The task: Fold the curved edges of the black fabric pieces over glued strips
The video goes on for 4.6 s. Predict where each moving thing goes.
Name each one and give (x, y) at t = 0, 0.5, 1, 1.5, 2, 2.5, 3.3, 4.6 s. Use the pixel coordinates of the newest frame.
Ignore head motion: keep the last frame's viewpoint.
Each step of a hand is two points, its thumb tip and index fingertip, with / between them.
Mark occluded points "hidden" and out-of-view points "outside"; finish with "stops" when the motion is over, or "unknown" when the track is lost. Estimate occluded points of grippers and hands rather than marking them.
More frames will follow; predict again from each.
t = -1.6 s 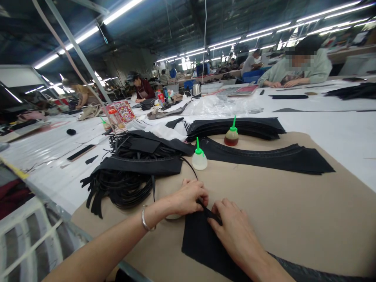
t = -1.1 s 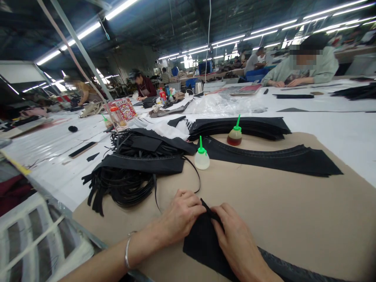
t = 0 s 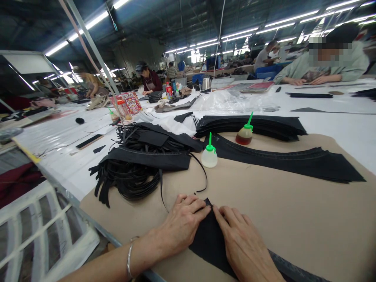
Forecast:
curved black fabric piece: (260, 273) (260, 273) (259, 271) (259, 269) (260, 269) (268, 275) (285, 275) outside
left hand: (202, 217)/(214, 210) (199, 215)/(209, 209) (197, 217)/(207, 209) (197, 218)/(207, 208) (197, 220)/(206, 210) (198, 221)/(206, 211) (195, 207)/(199, 206) (229, 239)/(245, 236)
right hand: (229, 228)/(213, 208) (229, 229)/(212, 209) (226, 230)/(207, 205) (226, 227)/(206, 204) (222, 231)/(204, 205) (227, 230)/(207, 197) (226, 228)/(226, 222) (259, 254)/(254, 252)

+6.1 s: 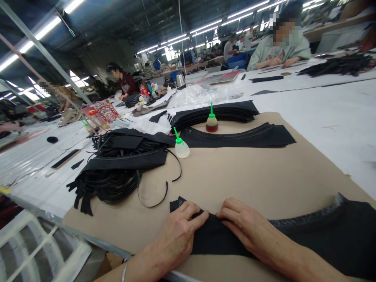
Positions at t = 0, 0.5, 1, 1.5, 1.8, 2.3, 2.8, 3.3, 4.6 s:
curved black fabric piece: (264, 238) (267, 239) (269, 239) (271, 242) (269, 242) (261, 252) (263, 254) (266, 257) (263, 262)
left hand: (197, 222)/(212, 214) (200, 224)/(215, 214) (203, 232)/(224, 219) (202, 230)/(221, 215) (206, 227)/(222, 220) (202, 218)/(214, 215) (216, 230)/(226, 234) (215, 241)/(233, 231) (226, 257)/(246, 246)
right hand: (223, 219)/(217, 226) (232, 223)/(230, 232) (239, 226)/(234, 234) (241, 228)/(235, 237) (241, 228)/(235, 237) (228, 231)/(221, 232) (238, 236)/(234, 239) (248, 239)/(244, 247) (255, 245)/(257, 251)

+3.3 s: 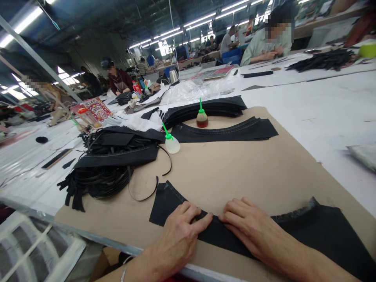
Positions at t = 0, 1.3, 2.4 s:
curved black fabric piece: (241, 236) (238, 241) (242, 246)
left hand: (198, 226)/(215, 216) (206, 238)/(224, 228) (231, 237)/(242, 238)
right hand: (227, 222)/(223, 230) (233, 227)/(233, 232) (255, 233)/(251, 243)

